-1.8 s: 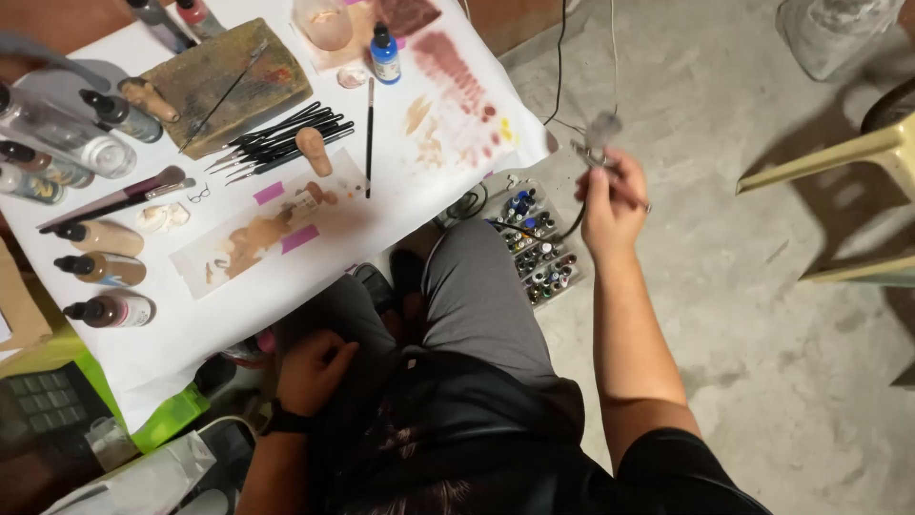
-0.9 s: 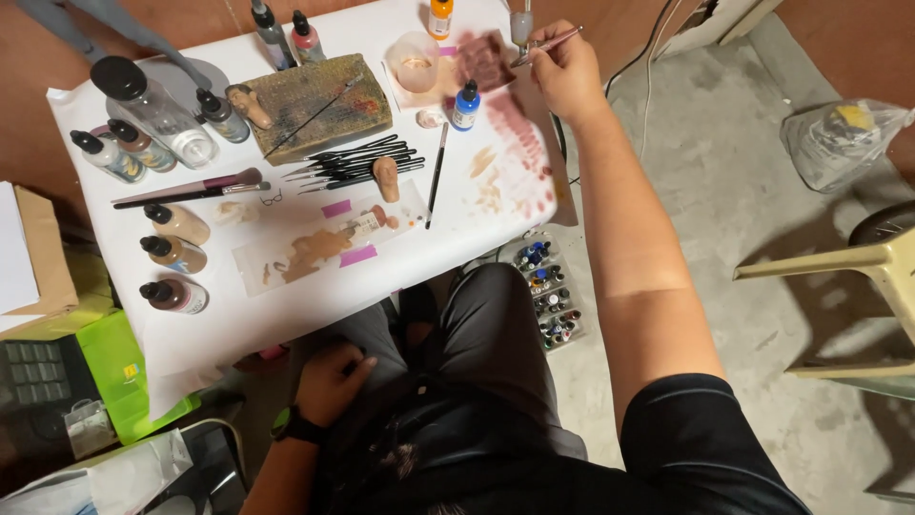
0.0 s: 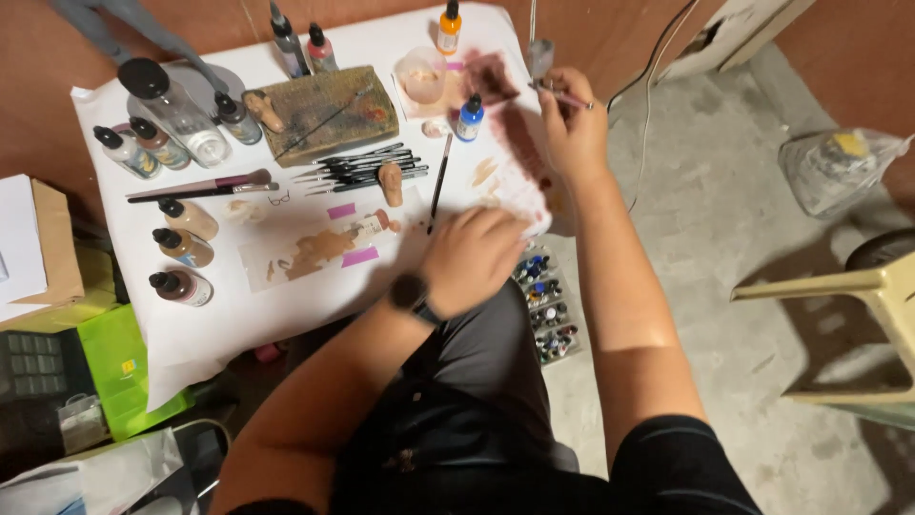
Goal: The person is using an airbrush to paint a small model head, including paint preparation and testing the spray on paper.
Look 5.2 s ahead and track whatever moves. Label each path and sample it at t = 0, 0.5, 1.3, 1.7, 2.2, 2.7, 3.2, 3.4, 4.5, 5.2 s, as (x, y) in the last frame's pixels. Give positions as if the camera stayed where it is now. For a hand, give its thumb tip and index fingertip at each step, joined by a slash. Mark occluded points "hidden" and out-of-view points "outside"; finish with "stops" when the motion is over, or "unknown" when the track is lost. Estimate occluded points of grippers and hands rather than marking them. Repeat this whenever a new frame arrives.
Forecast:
airbrush with paint cup: (555, 92) (564, 109) (581, 140) (552, 126) (534, 59) (539, 69) (551, 84) (557, 89) (581, 137) (605, 164)
left hand: (523, 243)/(529, 226) (655, 188)/(648, 183) (650, 182)/(631, 178) (619, 159)/(587, 157) (389, 362)/(388, 354) (364, 369)/(357, 344) stops
right hand: (546, 94)/(548, 79) (574, 112)/(577, 100) (580, 118)/(581, 103) (559, 105)/(559, 89) (529, 61)/(530, 58) (536, 70)/(538, 65) (546, 81)/(551, 77) (552, 88)/(552, 81) (573, 137)/(577, 129) (598, 165)/(603, 159)

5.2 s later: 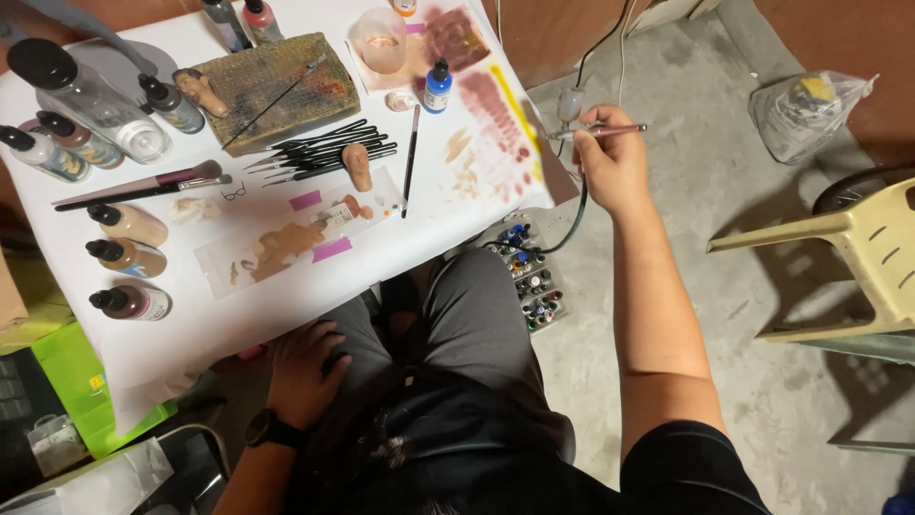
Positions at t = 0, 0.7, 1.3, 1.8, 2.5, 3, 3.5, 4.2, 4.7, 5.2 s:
airbrush with paint cup: (588, 132) (554, 52) (590, 140) (575, 111) (573, 138) (584, 162) (579, 172) (557, 166) (546, 165) (538, 148)
right hand: (580, 133)/(585, 127) (545, 50)/(551, 45) (586, 142)/(591, 133) (564, 116)/(567, 106) (563, 141)/(565, 135) (579, 165)/(581, 157) (571, 175)/(574, 166) (552, 164)/(553, 152) (539, 166)/(540, 153) (531, 149)/(531, 138)

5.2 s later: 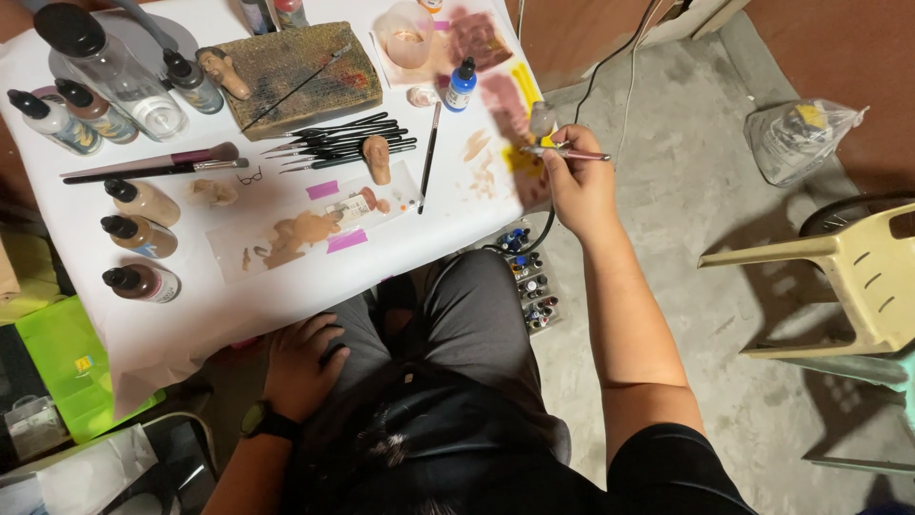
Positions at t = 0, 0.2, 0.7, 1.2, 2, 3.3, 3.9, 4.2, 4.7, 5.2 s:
airbrush with paint cup: (556, 152) (552, 145) (541, 130) (554, 151) (587, 201) (568, 265) (613, 222) (599, 217) (602, 210) (606, 208)
left hand: (346, 346)/(341, 332) (346, 346)/(342, 331) (346, 347)/(342, 331) (346, 347)/(341, 331) (346, 347)/(343, 331) (346, 350)/(343, 332) (344, 350)/(340, 333) (346, 346)/(341, 331) (348, 349)/(343, 331) (290, 266)/(290, 248)
right hand: (549, 152)/(550, 141) (546, 144)/(546, 133) (534, 129)/(535, 116) (549, 153)/(549, 141) (579, 201)/(583, 190) (555, 258)/(551, 256) (605, 221)/(614, 204) (592, 212)/(596, 203) (597, 206)/(602, 195) (598, 204)/(607, 195)

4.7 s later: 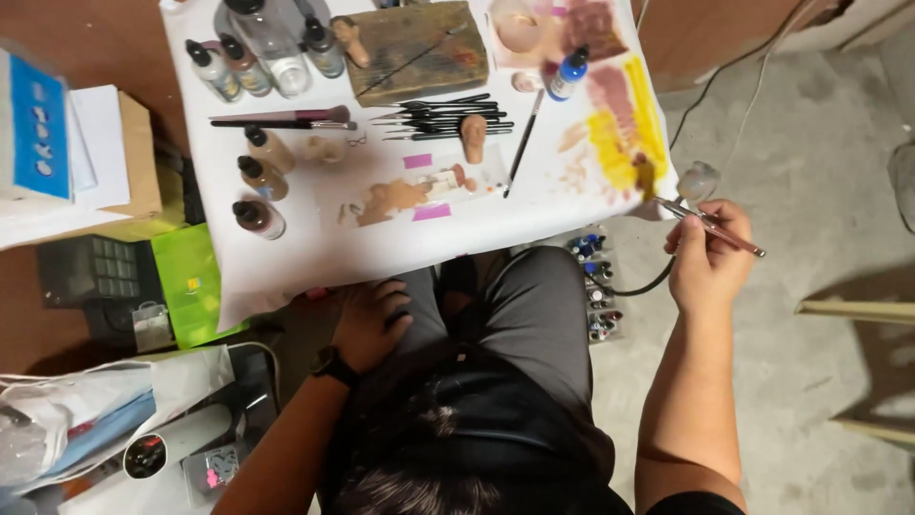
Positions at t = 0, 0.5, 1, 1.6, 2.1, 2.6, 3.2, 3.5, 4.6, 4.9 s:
airbrush with paint cup: (702, 223) (706, 221) (653, 273) (626, 293) (627, 288) (632, 276) (606, 266) (612, 275) stops
crumpled white tissue wad: (323, 149) (323, 149) (444, 196) (649, 275) (640, 266) (638, 254) (585, 237) (582, 249) (568, 251) (568, 250)
left hand: (412, 316)/(410, 299) (380, 225)/(382, 209) (332, 130)/(330, 133) (636, 256)/(652, 265) (633, 285)/(640, 272) (621, 275)/(625, 259) (561, 233)/(587, 249) (560, 260)/(580, 250) (566, 251)/(572, 250) (555, 257)/(563, 247)
right hand: (696, 218)/(705, 207) (698, 216)/(711, 208) (640, 274)/(626, 259) (621, 290)/(602, 281) (618, 294)/(599, 286) (628, 293)/(611, 282) (598, 275)/(595, 270) (604, 289)/(597, 281) stops

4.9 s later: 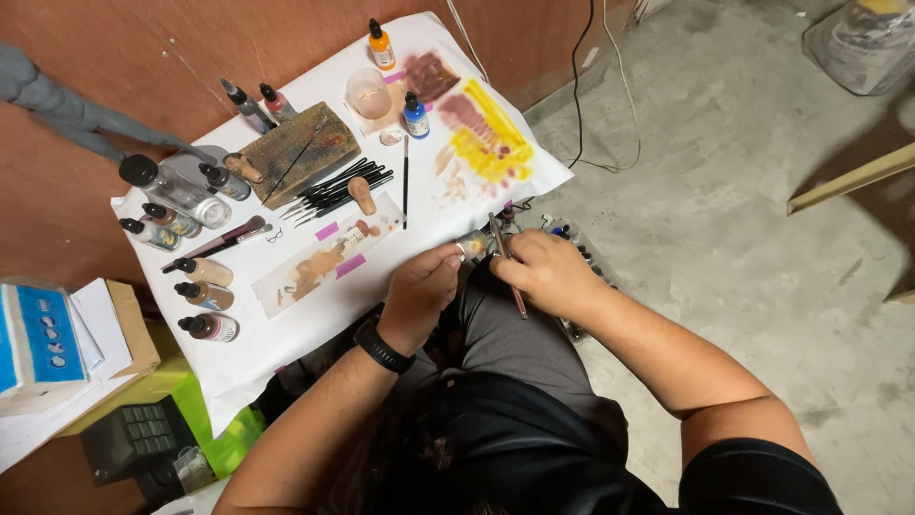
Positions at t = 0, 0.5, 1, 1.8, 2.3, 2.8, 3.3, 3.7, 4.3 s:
airbrush with paint cup: (505, 257) (508, 258) (496, 250) (503, 267) (509, 288) (518, 284) (537, 282) (541, 297) (610, 216)
crumpled white tissue wad: (467, 249) (472, 254) (460, 243) (472, 262) (474, 284) (477, 276) (460, 274) (463, 272) hidden
left hand: (454, 259)/(464, 248) (435, 275)/(478, 251) (442, 270)/(455, 256) (464, 288)/(473, 255) (468, 312)/(480, 286) (454, 281)/(468, 284) (442, 273)/(447, 289) (449, 274)/(454, 275) (270, 252)/(276, 260)
right hand: (501, 264)/(501, 263) (499, 274)/(501, 271) (494, 256)/(492, 260) (509, 274)/(498, 280) (502, 297)/(508, 300) (509, 291)/(512, 291) (525, 284)/(525, 294) (516, 297)/(521, 310) (604, 214)/(609, 201)

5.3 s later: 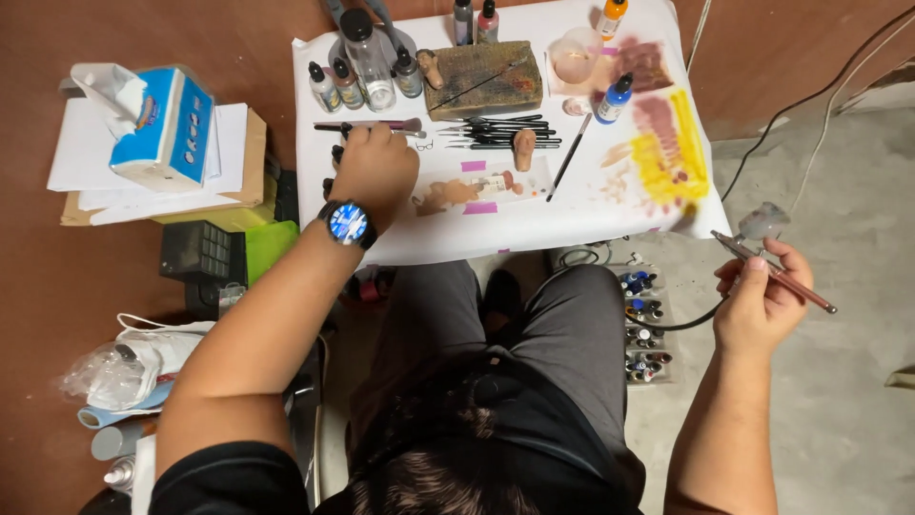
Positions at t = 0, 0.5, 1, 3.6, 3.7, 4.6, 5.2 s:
airbrush with paint cup: (766, 267) (766, 260) (756, 261) hidden hidden (718, 211) (710, 224)
left hand: (393, 167)/(398, 176) (422, 145)/(429, 148) (443, 121)/(450, 133) (253, 439)/(256, 441) (246, 453)/(247, 462) (477, 331)/(454, 338) (464, 323)/(445, 331)

